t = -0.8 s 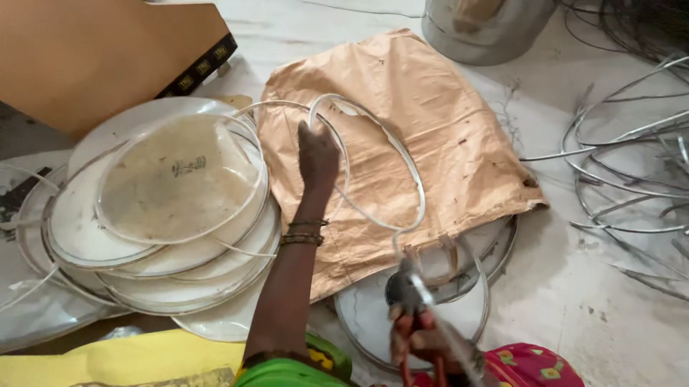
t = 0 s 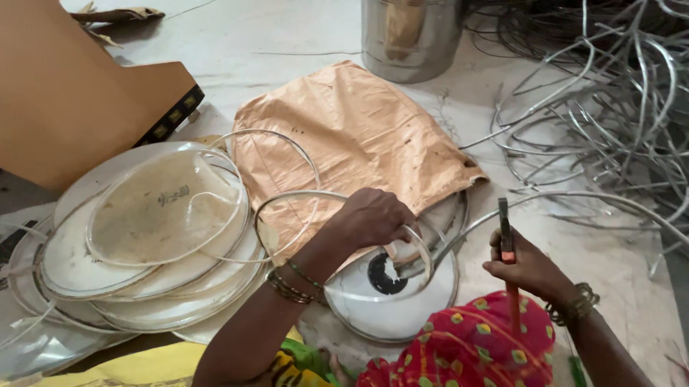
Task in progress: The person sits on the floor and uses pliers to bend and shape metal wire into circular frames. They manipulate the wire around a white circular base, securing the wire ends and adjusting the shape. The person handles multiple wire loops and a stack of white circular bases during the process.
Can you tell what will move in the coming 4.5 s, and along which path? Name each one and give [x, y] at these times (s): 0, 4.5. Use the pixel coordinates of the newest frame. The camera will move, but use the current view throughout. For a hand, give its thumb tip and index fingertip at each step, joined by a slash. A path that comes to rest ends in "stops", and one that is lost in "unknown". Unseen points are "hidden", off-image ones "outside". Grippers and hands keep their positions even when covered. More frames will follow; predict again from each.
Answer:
long silver metal rim strip: [581, 196] [611, 314]
right hand: [491, 262]/[493, 246] [427, 321]/[413, 303]

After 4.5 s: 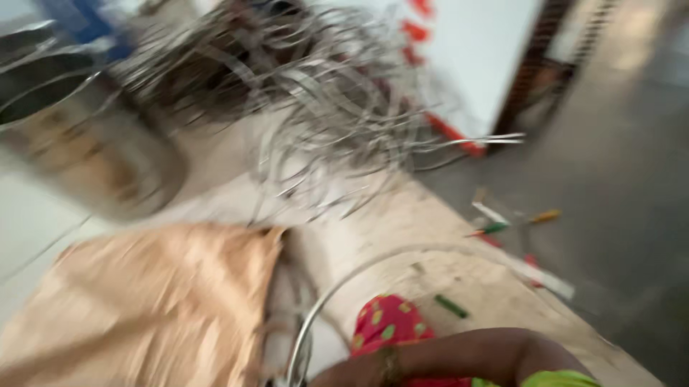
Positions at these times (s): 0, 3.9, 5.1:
long silver metal rim strip: [415, 248] [362, 317] [326, 351]

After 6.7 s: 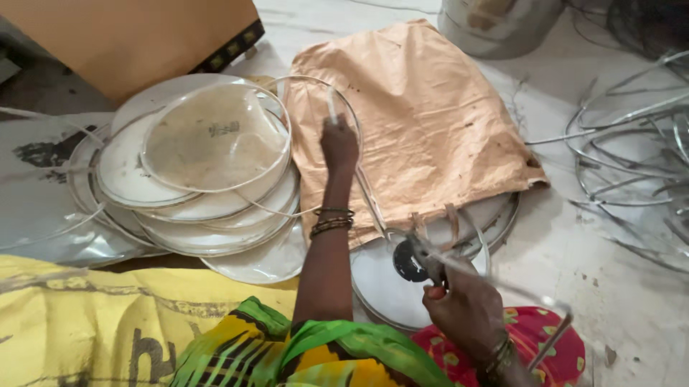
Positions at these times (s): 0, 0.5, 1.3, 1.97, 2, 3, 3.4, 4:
red-handled pliers: [435, 271] [431, 245] [403, 244] [486, 253] [489, 250] [444, 226] [441, 242] [429, 236]
long silver metal rim strip: [544, 301] [571, 265] [564, 264] [659, 308] [662, 296] [670, 265] [654, 270] [641, 273]
white plastic ring: [353, 161] [347, 173] [350, 162] [401, 159] [402, 158] [370, 171] [372, 167] [371, 157]
thin dark wire hoop: hidden hidden hidden [377, 115] [376, 113] [338, 138] [346, 128] [346, 120]
left hand: [343, 111]/[340, 120] [353, 163]/[367, 159] [363, 167]/[355, 156] [405, 103]/[398, 107] [406, 107]/[396, 110] [383, 151]/[395, 152] [382, 148]/[393, 153] [386, 146]/[371, 139]
right hand: [434, 286]/[442, 274] [420, 254]/[447, 208] [407, 260]/[419, 252] [475, 271]/[493, 265] [475, 268]/[493, 263] [452, 244]/[456, 227] [444, 254]/[443, 226] [420, 252]/[433, 236]

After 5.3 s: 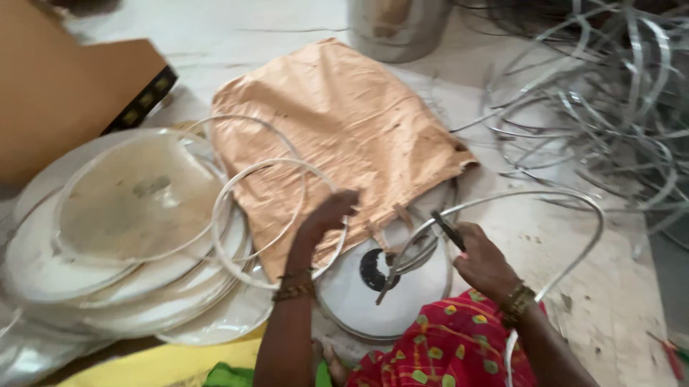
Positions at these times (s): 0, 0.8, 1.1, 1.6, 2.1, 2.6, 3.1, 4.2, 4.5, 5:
red-handled pliers: [452, 234] [456, 272] [432, 319] [411, 319] [390, 318] stops
long silver metal rim strip: [576, 198] [636, 182] outside outside outside outside [514, 169] hidden hidden hidden
left hand: [351, 199]/[357, 198] [454, 223]/[450, 231] [520, 292]/[507, 290] [521, 312]/[519, 303] [493, 322]/[494, 323] [468, 310]/[466, 311] [364, 196]/[375, 195] [198, 163]/[205, 158] [260, 184]/[258, 184] [330, 270]/[330, 262]
right hand: [463, 256]/[458, 226] [458, 284]/[452, 271] [408, 293]/[400, 278] outside outside outside outside [542, 177]/[547, 169] [430, 251]/[432, 240] [427, 262]/[426, 255]

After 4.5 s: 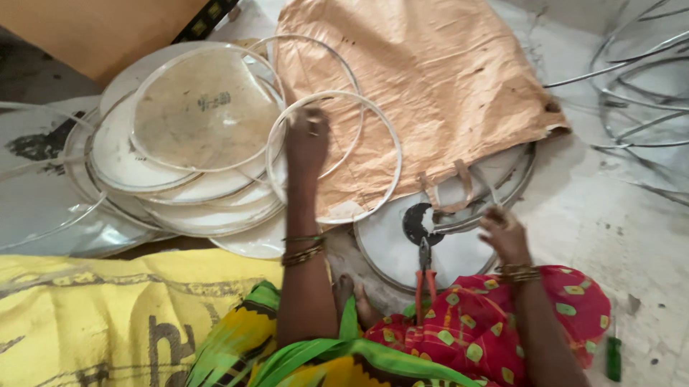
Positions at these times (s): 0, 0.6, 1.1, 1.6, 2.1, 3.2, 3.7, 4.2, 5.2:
white plastic ring: [335, 157] [334, 159] [320, 99] [425, 192] [422, 204] [386, 232] [378, 156] [81, 80] [159, 150]
thin dark wire hoop: hidden hidden hidden [426, 232] [425, 239] [366, 293] [382, 259] [407, 204] hidden
left hand: [319, 112]/[317, 112] [374, 214]/[375, 207] [338, 91]/[339, 87] [396, 136]/[395, 131] [434, 166]/[436, 152] [406, 171]/[390, 130] [305, 91]/[288, 87] outside [157, 138]/[114, 128]
right hand: [485, 215]/[489, 205] [477, 226]/[478, 219] [470, 221]/[469, 212] [486, 196]/[483, 187] [484, 184]/[505, 154] [426, 202]/[419, 190] [416, 261]/[405, 254] [473, 195]/[473, 182] outside

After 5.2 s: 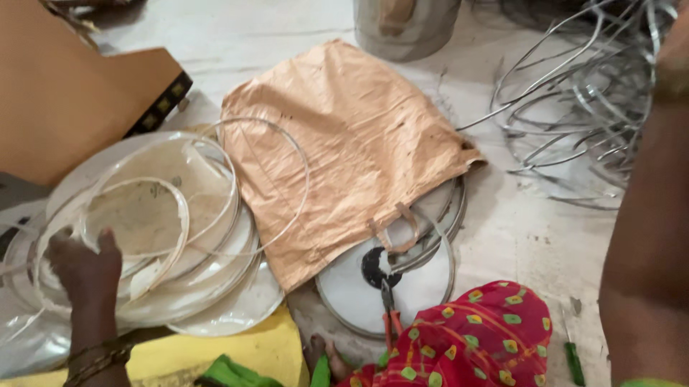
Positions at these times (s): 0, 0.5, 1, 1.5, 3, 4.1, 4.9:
red-handled pliers: [391, 312] [391, 312] [391, 312] [389, 312] [482, 264] [512, 214] [520, 214]
torn white drumhead with dark center: [383, 269] [383, 269] [383, 269] [382, 270] [267, 171] [415, 178] [421, 177]
left hand: [110, 231]/[65, 229] [247, 175]/[228, 159] [307, 280]/[305, 290] [328, 276]/[327, 291] [337, 225]/[356, 232] [405, 263]/[412, 267] [317, 221]/[322, 213]
right hand: outside [450, 241]/[450, 236] [393, 311]/[407, 309] [380, 314]/[385, 321] [490, 242]/[485, 238] [491, 210]/[483, 211] [498, 216]/[487, 212]

